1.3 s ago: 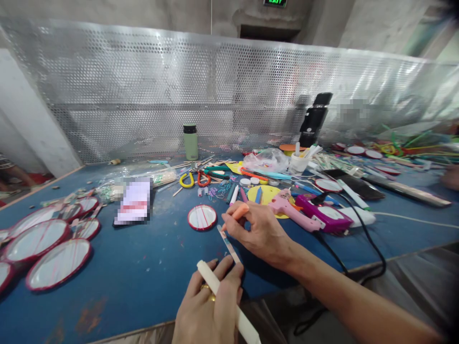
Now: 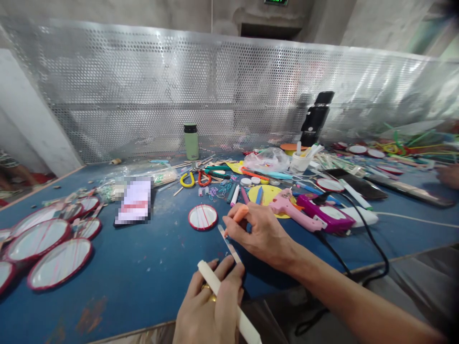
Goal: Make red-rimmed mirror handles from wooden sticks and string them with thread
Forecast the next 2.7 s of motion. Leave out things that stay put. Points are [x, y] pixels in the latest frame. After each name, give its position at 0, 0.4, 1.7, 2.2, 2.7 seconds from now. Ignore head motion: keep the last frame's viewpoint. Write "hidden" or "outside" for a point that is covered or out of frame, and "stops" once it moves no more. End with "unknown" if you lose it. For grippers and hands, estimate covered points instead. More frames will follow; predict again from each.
orange marker: [237, 219] [236, 216] [245, 214] [241, 217] [240, 217]

